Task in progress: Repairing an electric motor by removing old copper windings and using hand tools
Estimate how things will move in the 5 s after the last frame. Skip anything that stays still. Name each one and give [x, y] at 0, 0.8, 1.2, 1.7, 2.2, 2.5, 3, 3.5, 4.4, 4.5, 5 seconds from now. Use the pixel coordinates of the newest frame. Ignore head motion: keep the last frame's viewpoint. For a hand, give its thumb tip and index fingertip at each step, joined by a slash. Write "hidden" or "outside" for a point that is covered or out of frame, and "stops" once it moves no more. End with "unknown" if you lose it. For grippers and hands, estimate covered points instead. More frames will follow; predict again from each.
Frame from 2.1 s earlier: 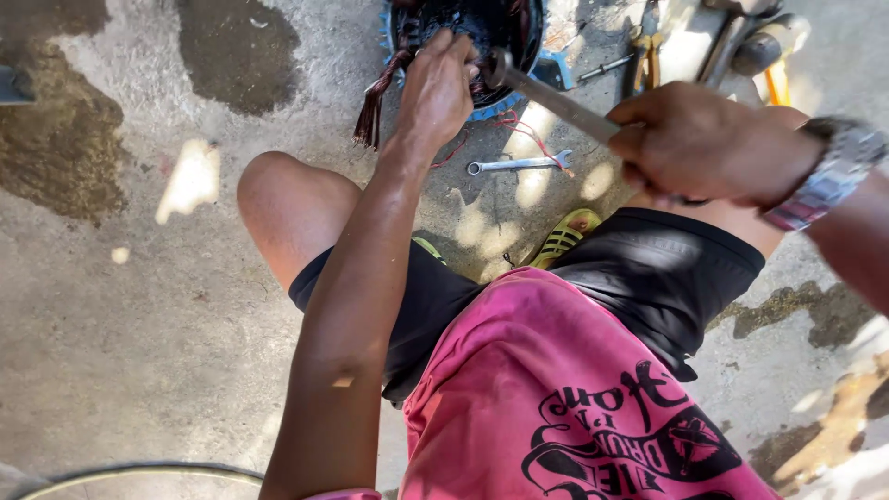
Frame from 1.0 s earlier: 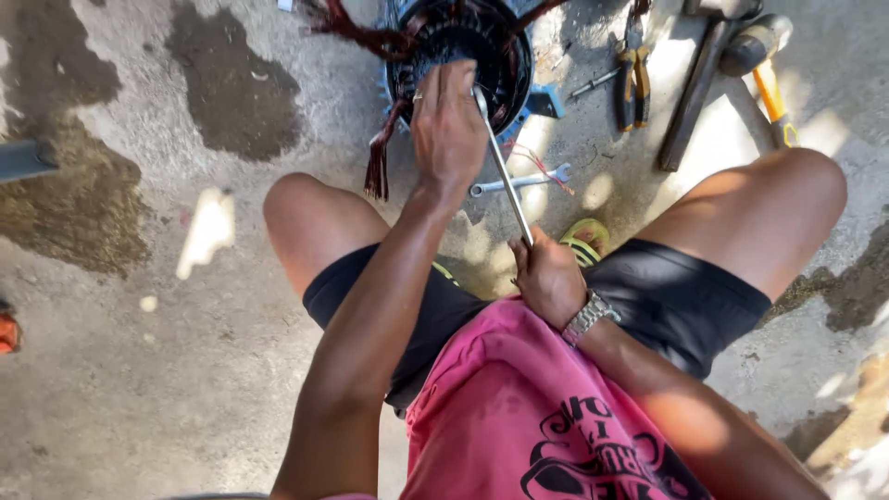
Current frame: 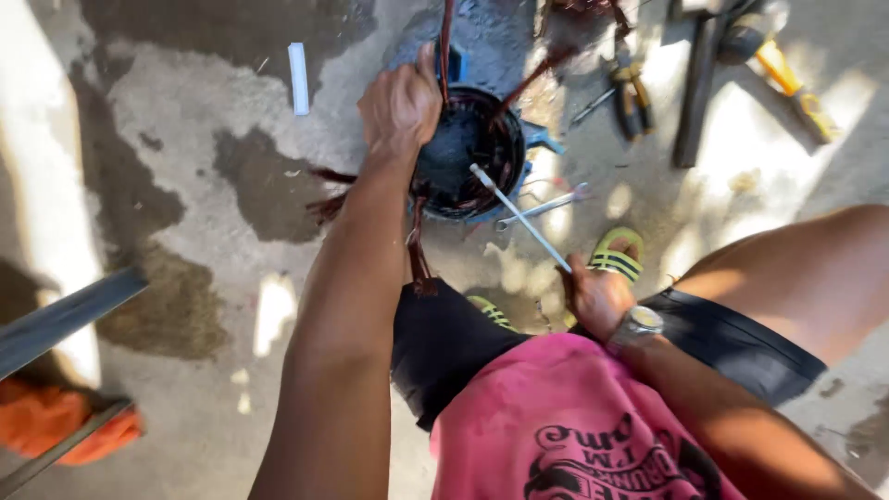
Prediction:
large silver wrench: [525, 222] [517, 203] [539, 198] [520, 161] [536, 185] [524, 160] [528, 128] [620, 83] [620, 93] [610, 86] [601, 99]
blue motor stator with copper windings: [461, 153] [454, 141] [474, 127] [443, 99] [450, 122] [455, 88] [439, 46] [425, 70] [432, 64] [420, 64] [422, 77]
left hand: [424, 38]/[411, 89] [386, 62]/[391, 101] [411, 32]/[413, 65] [368, 23]/[378, 78] [388, 14]/[392, 75] outside/[404, 56] [502, 84]/[464, 98] [467, 106]/[459, 107] [456, 91]/[432, 98] [460, 89]/[430, 80] [444, 101]/[441, 97]
right hand: [558, 261]/[567, 254] [559, 246]/[570, 252] [570, 231]/[583, 231] [558, 221]/[584, 240] [580, 158]/[601, 163] [553, 160]/[557, 161] [555, 147]/[555, 138] [696, 108]/[697, 107] [662, 115]/[678, 107] [657, 114]/[674, 106] [646, 128]/[662, 120]

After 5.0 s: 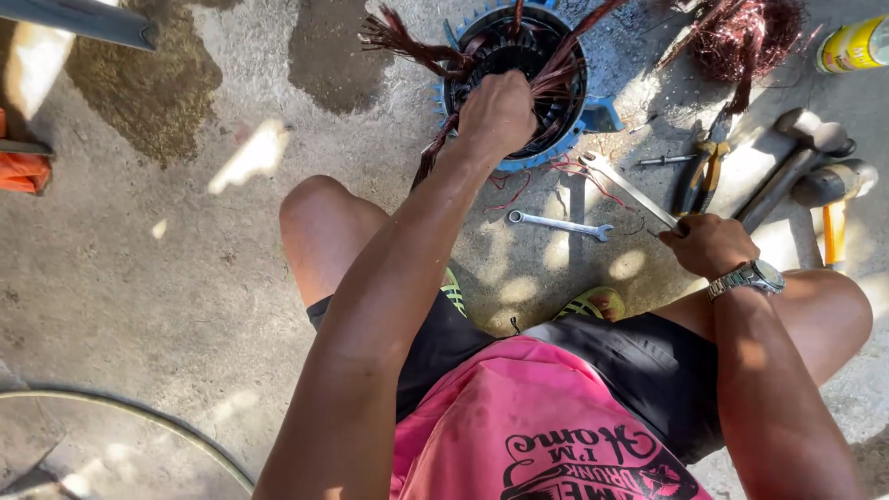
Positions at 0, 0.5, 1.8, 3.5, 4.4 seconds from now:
large silver wrench: [638, 194] [633, 194] [624, 187] [596, 193] hidden
blue motor stator with copper windings: [514, 83] [522, 93] [511, 89] [518, 98] [540, 68]
left hand: [520, 114]/[519, 110] [530, 127]/[533, 132] [544, 108]/[534, 125] [481, 200]/[499, 200] [520, 146]/[512, 139]
right hand: [662, 237]/[676, 238] [655, 234]/[671, 242] [652, 227]/[666, 234] [596, 223]/[604, 227] [595, 78]/[607, 61]

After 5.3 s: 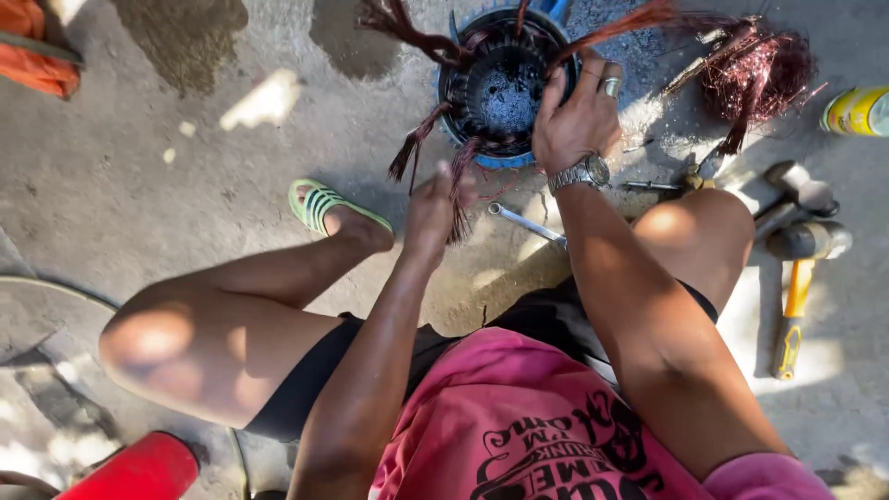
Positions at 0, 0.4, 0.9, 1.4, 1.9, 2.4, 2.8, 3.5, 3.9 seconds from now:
blue motor stator with copper windings: [508, 86] [502, 81] [482, 90] [483, 95] [480, 95] [491, 94] [478, 87] [482, 82] [494, 90]
left hand: [446, 163]/[469, 189] [418, 230]/[419, 234] [465, 200]/[465, 199] [424, 212]/[444, 203] [476, 149]/[492, 141] [450, 151]/[419, 118] [441, 220]/[445, 212] [420, 84]/[419, 77] [400, 103]/[420, 113]
right hand: [561, 69]/[588, 45] [558, 66]/[585, 41] [542, 79]/[584, 62] [542, 80]/[574, 63] [543, 77]/[585, 65] [543, 78]/[575, 65] [529, 68]/[563, 46] [543, 69]/[575, 54] [557, 74]/[596, 55]

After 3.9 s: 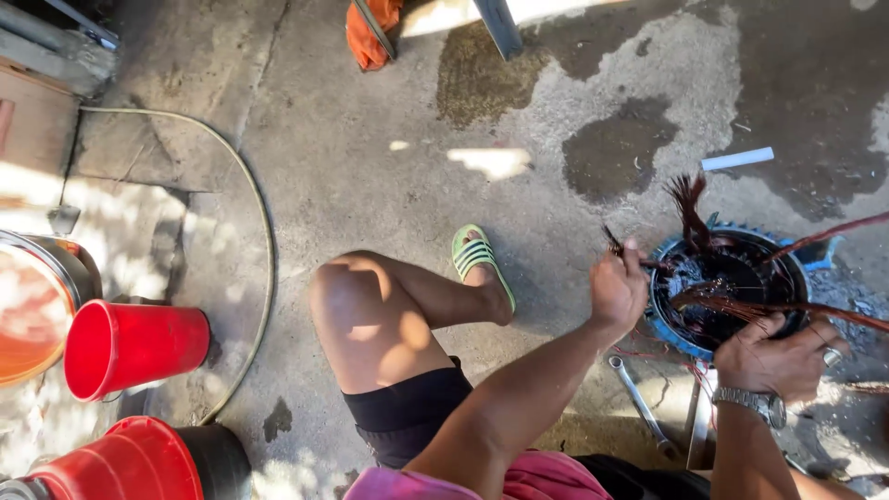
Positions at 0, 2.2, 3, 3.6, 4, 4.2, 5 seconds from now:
blue motor stator with copper windings: [726, 292] [733, 294] [747, 288] stops
left hand: [637, 244]/[645, 261] [695, 293]/[697, 290] [685, 258]/[672, 261] [683, 330]/[706, 309] [685, 298]/[682, 288] [701, 302]/[671, 313] [680, 279]/[676, 280]
right hand: [783, 317]/[835, 330] [777, 315]/[822, 316] [799, 312]/[840, 311] [802, 314]/[840, 317] [804, 321]/[842, 322] [806, 323]/[848, 322] [801, 321]/[839, 321]

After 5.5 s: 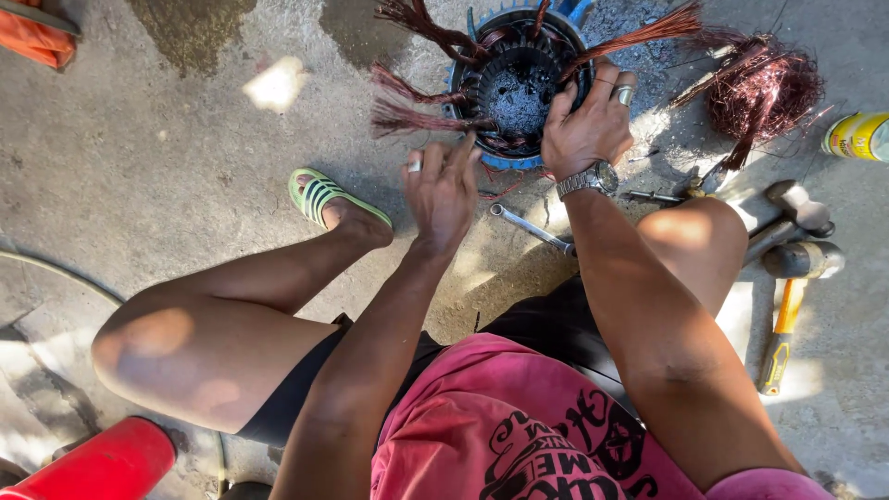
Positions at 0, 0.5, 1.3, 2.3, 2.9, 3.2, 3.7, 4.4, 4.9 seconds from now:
blue motor stator with copper windings: [517, 86] [517, 89] [531, 79] [522, 91] [518, 85] [522, 83] [514, 83] [502, 85] [486, 89]
small dark scrap piece: hidden hidden hidden [416, 257] [280, 145] hidden hidden hidden hidden
left hand: [477, 150]/[471, 139] [486, 136]/[484, 126] [509, 166]/[505, 181] [414, 273]/[425, 255] [283, 172]/[247, 151] [499, 176]/[475, 134] [489, 155]/[489, 146] [454, 184]/[433, 158] [430, 203]/[429, 194]
right hand: [575, 85]/[600, 66] [576, 84]/[601, 65] [580, 83]/[609, 57] [585, 83]/[609, 57] [577, 79]/[602, 48] [578, 79]/[603, 48] [574, 76]/[601, 46] [557, 70]/[591, 43] [554, 60]/[579, 37]

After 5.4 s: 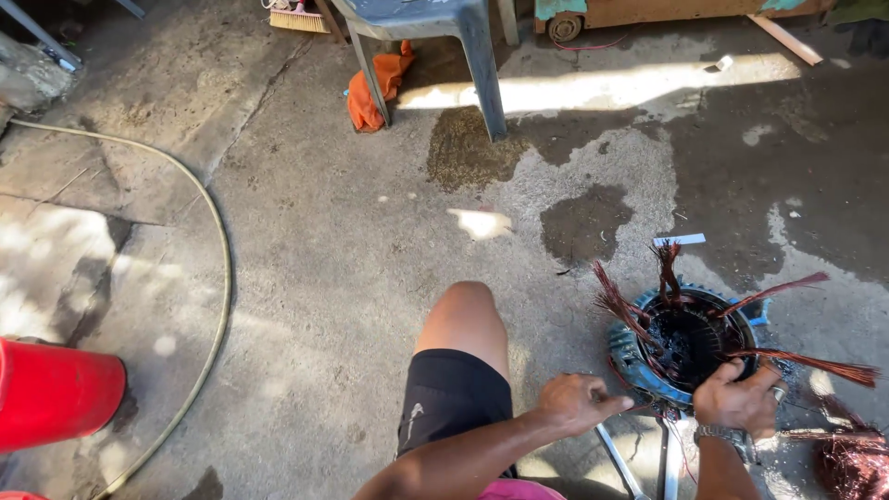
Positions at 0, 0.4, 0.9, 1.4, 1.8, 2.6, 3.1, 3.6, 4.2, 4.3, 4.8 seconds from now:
blue motor stator with copper windings: [683, 347] [701, 344] [701, 344] [713, 350] [710, 357] [696, 363] stops
left hand: [627, 398]/[603, 408] [621, 398]/[630, 414] [626, 403]/[621, 375] [596, 428]/[588, 421] [593, 423]/[585, 419] [602, 407]/[593, 414] [603, 413]/[597, 417] [602, 476]/[591, 462] [588, 449]/[577, 445] [583, 446]/[576, 443] [577, 450]/[566, 447]
right hand: [744, 361]/[767, 371] [635, 426]/[641, 411] [733, 407]/[681, 387] [810, 365]/[786, 380] [793, 368]/[781, 390] [795, 448]/[779, 497] [811, 441]/[792, 488] [618, 462]/[615, 458] [619, 449]/[618, 451] [620, 453]/[613, 431] [604, 447]/[605, 452]

